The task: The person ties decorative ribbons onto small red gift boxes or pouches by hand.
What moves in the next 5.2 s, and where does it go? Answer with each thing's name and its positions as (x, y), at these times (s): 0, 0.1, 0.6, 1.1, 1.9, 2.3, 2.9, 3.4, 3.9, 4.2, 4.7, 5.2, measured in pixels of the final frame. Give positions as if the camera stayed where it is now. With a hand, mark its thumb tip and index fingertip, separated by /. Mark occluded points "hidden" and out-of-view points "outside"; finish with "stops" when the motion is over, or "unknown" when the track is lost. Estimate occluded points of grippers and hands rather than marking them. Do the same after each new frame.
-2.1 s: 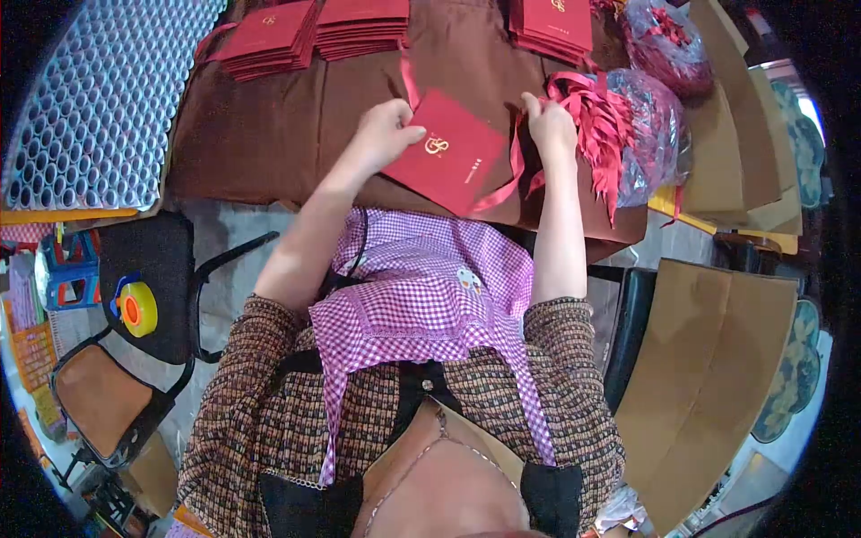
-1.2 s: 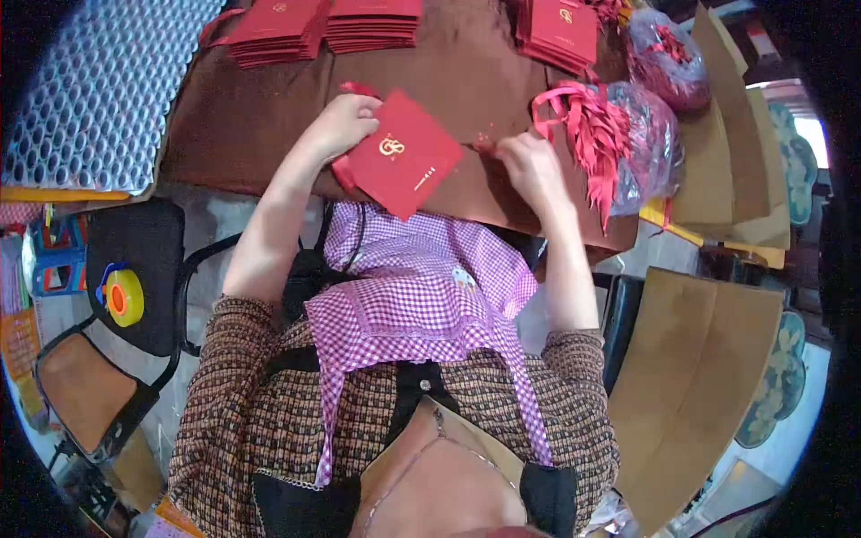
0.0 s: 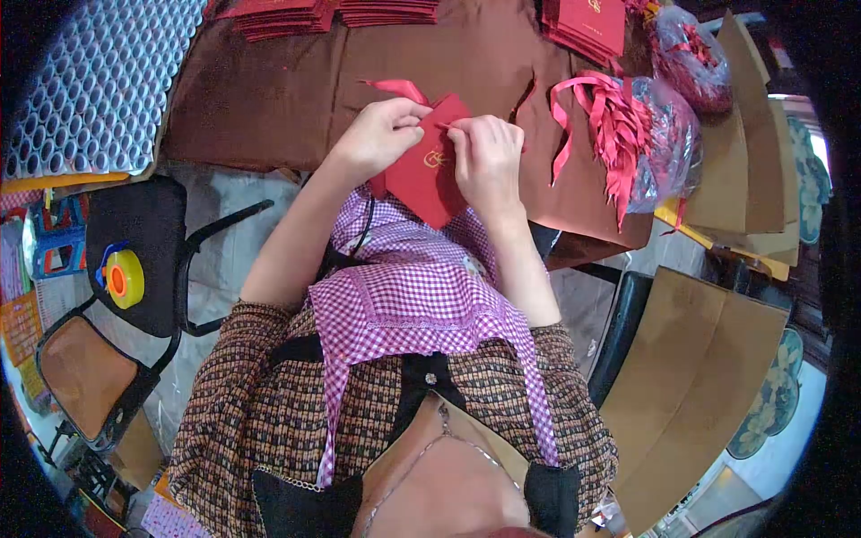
red paper gift bag with gold logo: (430, 168) (431, 167) (433, 170) (436, 184) (444, 189) (437, 195) (448, 198) (458, 191) (434, 181) (418, 177) (417, 182) (430, 181)
red satin ribbon: (517, 108) (517, 108) (515, 112) (517, 121) (523, 113) (528, 121) (471, 160) (478, 151) (474, 149) (463, 150) (464, 153) (484, 155)
left hand: (420, 132)/(428, 115) (420, 131)/(430, 112) (423, 135)/(433, 115) (432, 150)/(445, 129) (434, 158)/(453, 137) (433, 157)/(452, 151) (432, 144)/(437, 142) (415, 140)/(413, 117) (339, 102)/(352, 77) (379, 90)/(390, 71) (432, 127)/(436, 121) (424, 108)/(435, 98)
right hand: (454, 131)/(461, 131) (458, 132)/(465, 133) (457, 134)/(467, 140) (455, 139)/(465, 146) (475, 157)/(482, 142) (464, 159)/(467, 153) (480, 149)/(477, 146) (490, 136)/(486, 132) (486, 136)/(485, 131) (475, 136)/(473, 132) (469, 143)/(470, 138) (508, 125)/(509, 119)

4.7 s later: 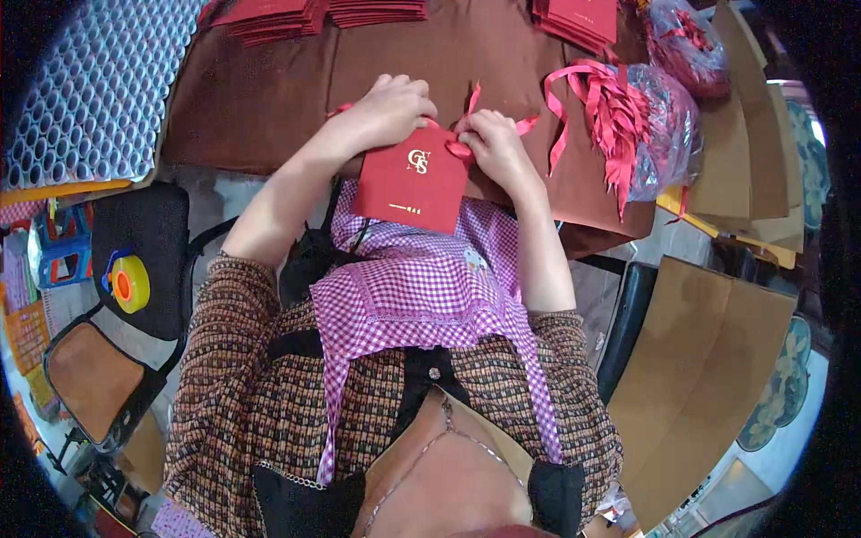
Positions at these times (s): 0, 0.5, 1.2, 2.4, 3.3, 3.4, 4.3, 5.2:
red paper gift bag with gold logo: (413, 178) (425, 176) (440, 174) (459, 186) (457, 179) (457, 179) (472, 176) (472, 171)
red satin ribbon: (459, 147) (478, 147) (505, 121) (472, 150) (478, 149) stops
left hand: (425, 121)/(430, 115) (417, 103)/(427, 93) (419, 139)/(406, 131) (417, 170)/(423, 158) (414, 170)/(411, 164) (415, 171)/(412, 165) (418, 175)/(419, 168) (418, 174)/(421, 165)
right hand: (463, 136)/(464, 131) (500, 116)/(502, 110) (548, 106)/(551, 108) (449, 175)/(457, 172) (441, 180)/(450, 180) (440, 180)/(450, 181) (432, 180)/(444, 184) (434, 177)/(444, 175)

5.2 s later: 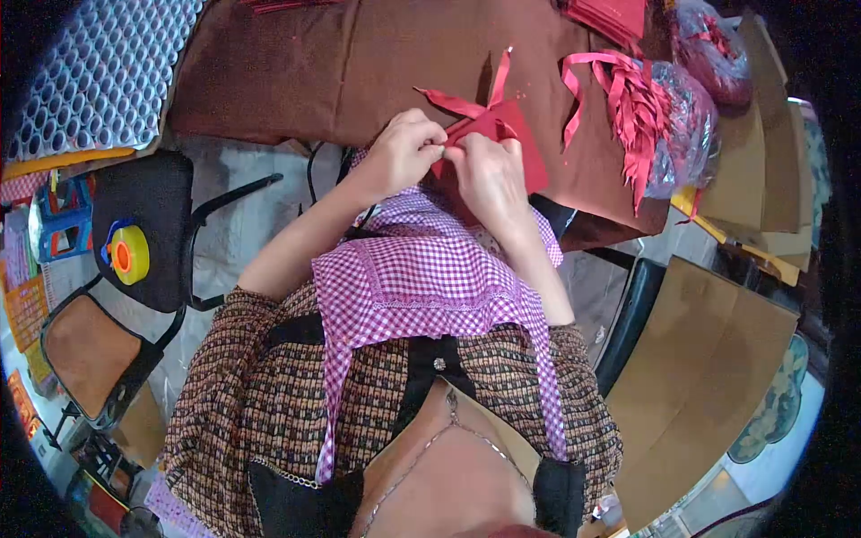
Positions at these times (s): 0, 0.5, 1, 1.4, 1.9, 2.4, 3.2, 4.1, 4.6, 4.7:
red paper gift bag with gold logo: (492, 151) (487, 196) (483, 201) (488, 202) (490, 204) (489, 200) (489, 197) (485, 178) (496, 176) (493, 169)
red satin ribbon: (502, 128) (487, 171) (481, 190) (484, 193) (488, 192) (488, 192) (502, 148) (498, 146) (504, 130) (499, 118)
left hand: (436, 150)/(439, 140) (481, 138)/(480, 124) (479, 170)/(478, 158) (484, 177)/(494, 160) (485, 170)/(484, 154) (485, 171)/(474, 143) (466, 157)/(473, 148) (463, 138)/(459, 117) (457, 137)/(455, 123) (444, 119)/(442, 107)
right hand: (453, 153)/(464, 152) (503, 138)/(507, 140) (497, 152)/(494, 149) (492, 152)/(493, 158) (494, 150)/(494, 158) (487, 153)/(483, 156) (528, 102)/(522, 109) (525, 128)/(526, 124) (574, 110)/(564, 114) (580, 112)/(576, 113)

